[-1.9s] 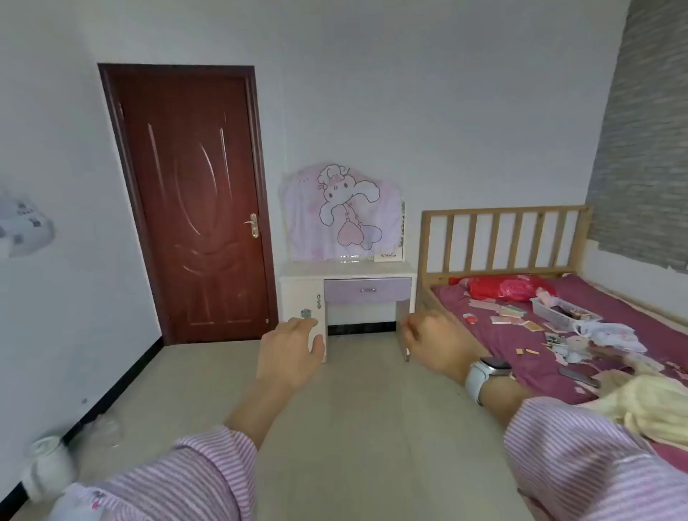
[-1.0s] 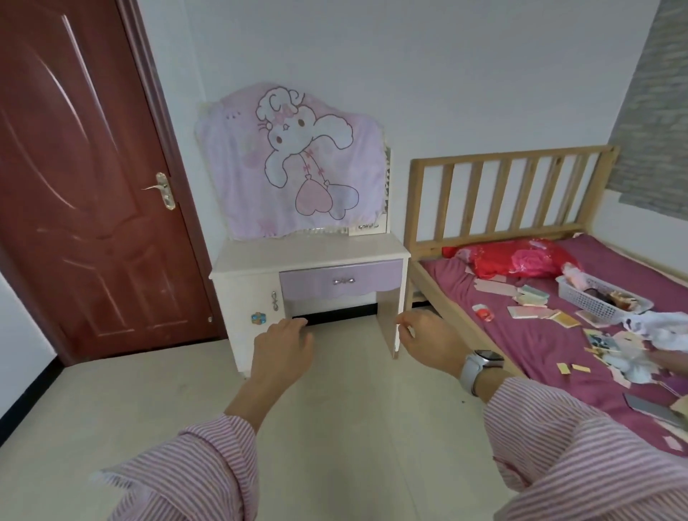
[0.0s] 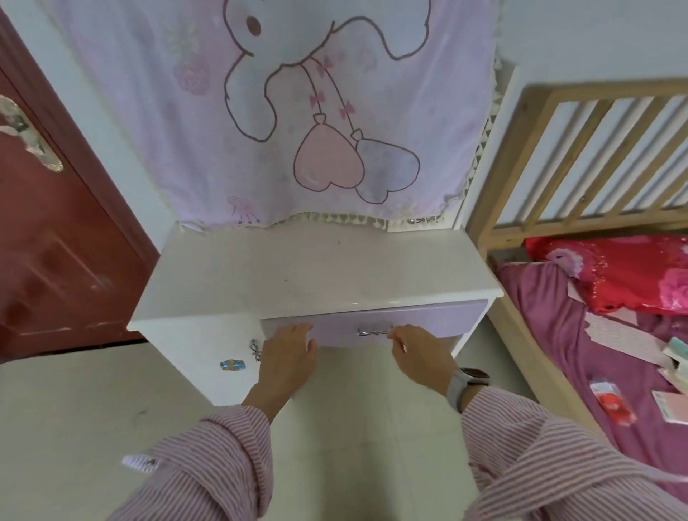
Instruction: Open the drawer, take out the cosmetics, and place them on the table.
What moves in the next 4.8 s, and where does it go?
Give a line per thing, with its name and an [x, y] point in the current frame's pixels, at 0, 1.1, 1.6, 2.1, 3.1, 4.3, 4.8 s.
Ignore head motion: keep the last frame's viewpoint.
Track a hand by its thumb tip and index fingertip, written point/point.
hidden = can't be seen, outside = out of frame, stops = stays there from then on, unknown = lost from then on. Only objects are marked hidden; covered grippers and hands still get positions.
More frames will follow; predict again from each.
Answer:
lilac wooden drawer: [374, 325] [384, 331] [382, 341] [384, 340] [322, 343] stops
dark UNNY bottle with black cap: hidden hidden [331, 356] [331, 356] [334, 381] [267, 247] [274, 237]
peach cosmetic tube: hidden [390, 354] [390, 354] [390, 354] [389, 373] [291, 246] [287, 241]
left hand: [310, 336]/[308, 319] [334, 342]/[323, 320] [341, 364]/[335, 367] [340, 382]/[338, 373] [333, 381]/[332, 366] [264, 236]/[258, 232] [276, 241]/[264, 230]
right hand: [396, 335]/[387, 334] [388, 354]/[384, 355] [388, 382]/[383, 378] [400, 370]/[402, 361] [394, 365]/[388, 365] [292, 241]/[300, 236] [299, 238]/[298, 231]

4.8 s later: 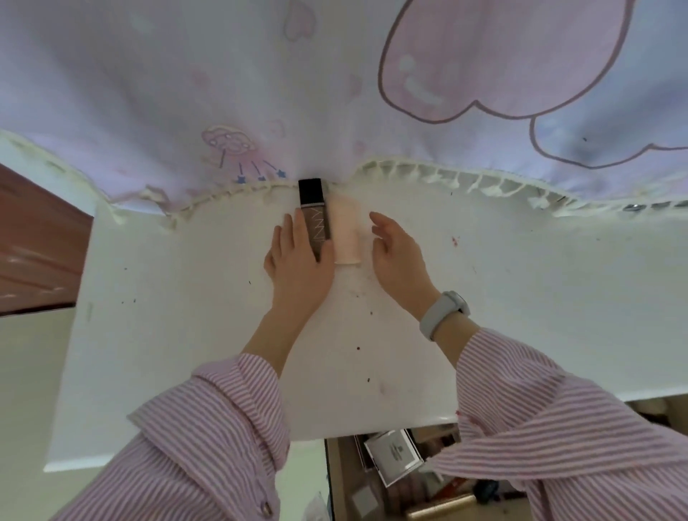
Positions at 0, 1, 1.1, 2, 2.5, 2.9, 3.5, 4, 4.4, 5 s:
square silver compact: [393, 455] [402, 457] [408, 465] [411, 276] [407, 228] stops
small clear rose-brown palette: hidden [488, 456] [487, 460] [455, 268] [444, 220] stops
gold mascara tube: [441, 507] [441, 507] [441, 507] [441, 507] [441, 507] [441, 507] [459, 498] [462, 505] [444, 491] [491, 376]
red makeup pencil: [467, 476] [467, 476] [467, 476] [467, 476] [467, 476] [467, 476] [467, 476] [487, 516] [469, 497] [502, 322]
navy cosmetic tube: [502, 487] [502, 487] [502, 487] [502, 487] [502, 487] [502, 487] [499, 493] [502, 500] [518, 483] [561, 300]
left hand: [325, 239]/[294, 206] [423, 481]/[392, 429] [422, 485]/[401, 438] [402, 282]/[380, 249] [416, 265]/[411, 225] [484, 480]/[481, 458] [474, 509]/[460, 470] [472, 514]/[461, 502] [443, 499]/[442, 473] [506, 350]/[506, 345]
right hand: [378, 237]/[370, 212] [483, 459]/[489, 426] [491, 458]/[487, 431] [467, 278]/[465, 250] [471, 240]/[478, 204] [531, 476]/[505, 461] [516, 489]/[509, 472] [521, 510]/[518, 499] [544, 495]/[526, 483] [558, 333]/[549, 322]

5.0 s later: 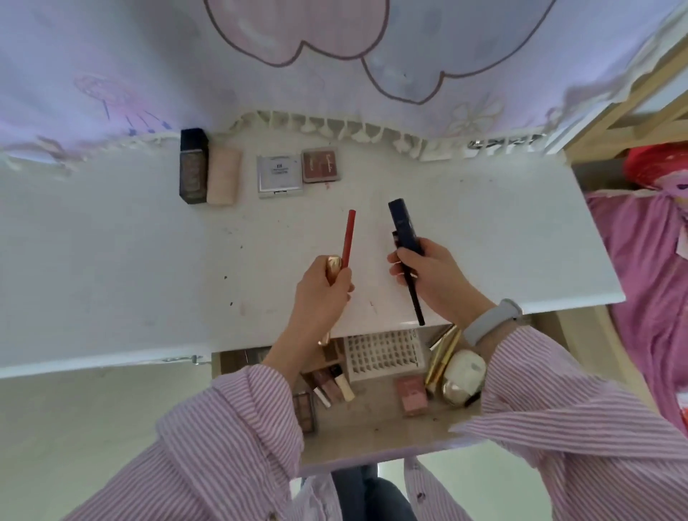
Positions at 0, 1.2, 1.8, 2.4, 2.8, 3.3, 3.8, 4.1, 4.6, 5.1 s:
gold mascara tube: [330, 290] [375, 198] stops
red makeup pencil: [347, 245] [375, 158] stops
navy cosmetic tube: [403, 226] [397, 188] stops
thin black eyeliner pencil: [411, 285] [391, 209] stops
pink blush compact: [412, 394] [412, 394] [412, 394] hidden hidden hidden [382, 389] [339, 300] [296, 231] [288, 229]
white oval bottle: [463, 376] [463, 376] [456, 378] [455, 376] [455, 375] [454, 374] [469, 358] [433, 280] [331, 206] [337, 226]
slim silver makeup pen: [442, 337] [442, 337] [442, 337] [500, 352] [500, 361] [495, 354] [452, 339] [419, 327] [359, 243] [314, 199]
left hand: [344, 267]/[347, 264] [369, 226]/[363, 202] [399, 396]/[399, 369] [396, 408]/[399, 396] [377, 411]/[388, 397] [364, 407]/[367, 396] [390, 390]/[386, 378] [340, 294]/[329, 263] [285, 233]/[276, 224] [294, 256]/[288, 234]
right hand: [397, 254]/[392, 246] [406, 211]/[408, 185] [465, 386]/[441, 350] [465, 392]/[454, 380] [455, 388]/[440, 372] [444, 387]/[447, 373] [448, 353]/[453, 336] [426, 255]/[425, 249] [317, 178]/[324, 184] [324, 191]/[331, 187]

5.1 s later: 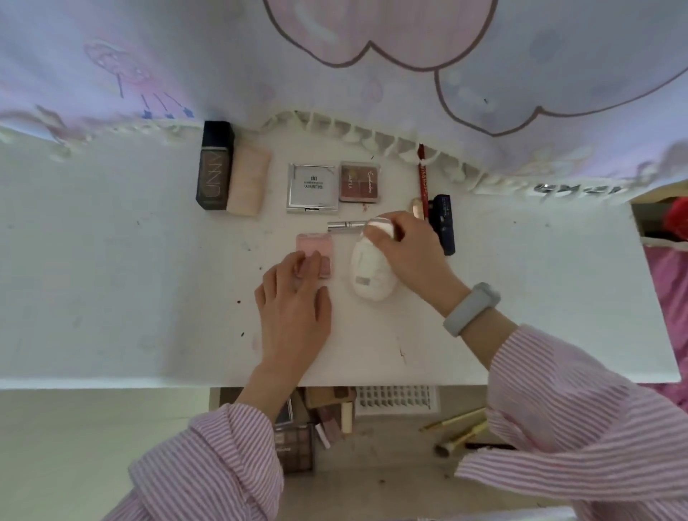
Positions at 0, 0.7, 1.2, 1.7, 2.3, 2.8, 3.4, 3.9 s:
pink blush compact: [315, 256] [305, 246] [308, 252] stops
white oval bottle: [373, 261] [353, 254] [350, 249] stops
slim silver makeup pen: [349, 226] [364, 225] [390, 241] stops
pair of yellow makeup brushes: [460, 429] [460, 429] [460, 429] [488, 419] [483, 419] [471, 404] [481, 247] [481, 237]
slim peach lip stick: [610, 476] [610, 476] [610, 476] [610, 476] [566, 436] [582, 476] [537, 260] [500, 252]
small white tube with black ends: hidden hidden hidden [551, 425] [556, 440] [562, 457] [548, 281] [540, 248]
left hand: [320, 290]/[313, 260] [349, 285]/[342, 248] [389, 371]/[389, 343] [480, 435]/[474, 407] [461, 425]/[443, 421] [470, 419]/[471, 402] [480, 274]/[492, 265] [484, 297]/[487, 262]
right hand: [365, 222]/[371, 215] [383, 244]/[386, 248] [435, 339]/[416, 325] [541, 418]/[545, 423] [521, 422]/[515, 421] [527, 453]/[531, 456] [515, 274]/[531, 297] [525, 246]/[523, 239]

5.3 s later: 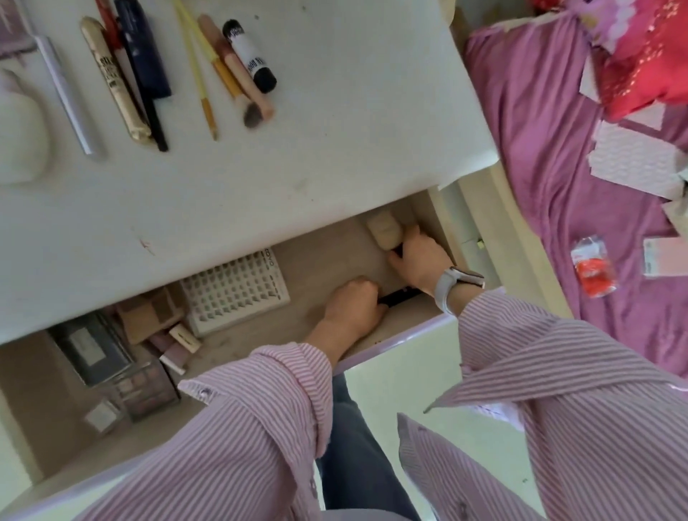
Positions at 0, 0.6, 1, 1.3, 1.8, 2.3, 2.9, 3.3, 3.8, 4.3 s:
pair of black makeup pencils: [396, 298] [358, 303] [163, 333] outside outside outside stops
beige foundation bottle with black cap: [388, 233] [395, 253] [294, 254] [66, 229] outside outside stops
false eyelash tray: [234, 290] [234, 290] [234, 290] [234, 290] [234, 290] [234, 290] [234, 290] [229, 291] [250, 314] [262, 330]
tan contour palette: [152, 313] [152, 313] [152, 313] [152, 313] [152, 313] [152, 313] [152, 313] [161, 306] [196, 313] [202, 339]
left hand: [382, 298]/[373, 303] [339, 312]/[346, 311] [168, 344]/[187, 338] outside outside outside outside [137, 346]/[128, 317] [196, 337]/[168, 305] [177, 353]/[175, 346]
right hand: [392, 248]/[408, 241] [407, 260]/[404, 252] [309, 267]/[293, 247] [95, 247]/[101, 233] outside outside [6, 308]/outside [236, 291]/[268, 253] [255, 334]/[259, 270] [280, 323]/[277, 302]

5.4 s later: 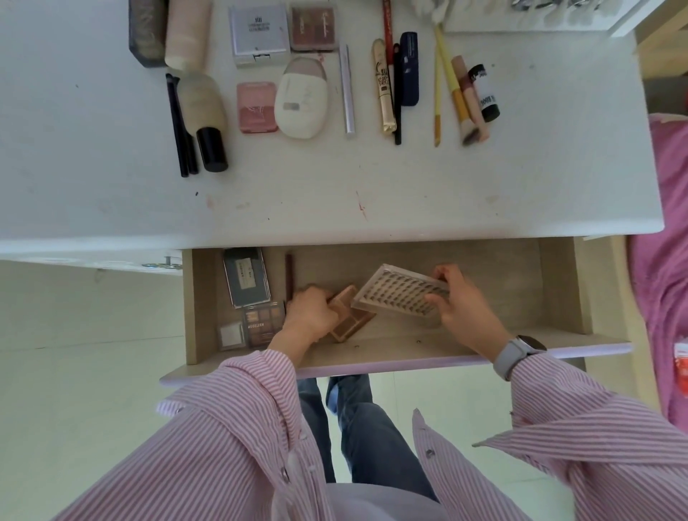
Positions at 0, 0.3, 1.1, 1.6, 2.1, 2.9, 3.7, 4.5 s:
false eyelash tray: [401, 292] [411, 301] [416, 292] [401, 276] [200, 147] [56, 24] [76, 9] [76, 9]
tan contour palette: [349, 314] [362, 325] [378, 331] [334, 326] [71, 202] [48, 106] [99, 81] [86, 69]
small cream concealer with black cap: hidden hidden hidden hidden hidden outside [1, 75] [120, 77]
left hand: [338, 307]/[335, 310] [361, 317]/[355, 311] [378, 338]/[376, 319] [337, 315]/[328, 323] [53, 197]/[72, 214] [12, 87]/[8, 91] [39, 96]/[20, 50] [93, 87]/[107, 78]
right hand: [427, 292]/[427, 276] [434, 301]/[437, 284] [441, 292]/[447, 271] [426, 274]/[428, 246] [232, 123]/[229, 104] outside [137, 118]/[99, 81] [156, 150]/[144, 106]

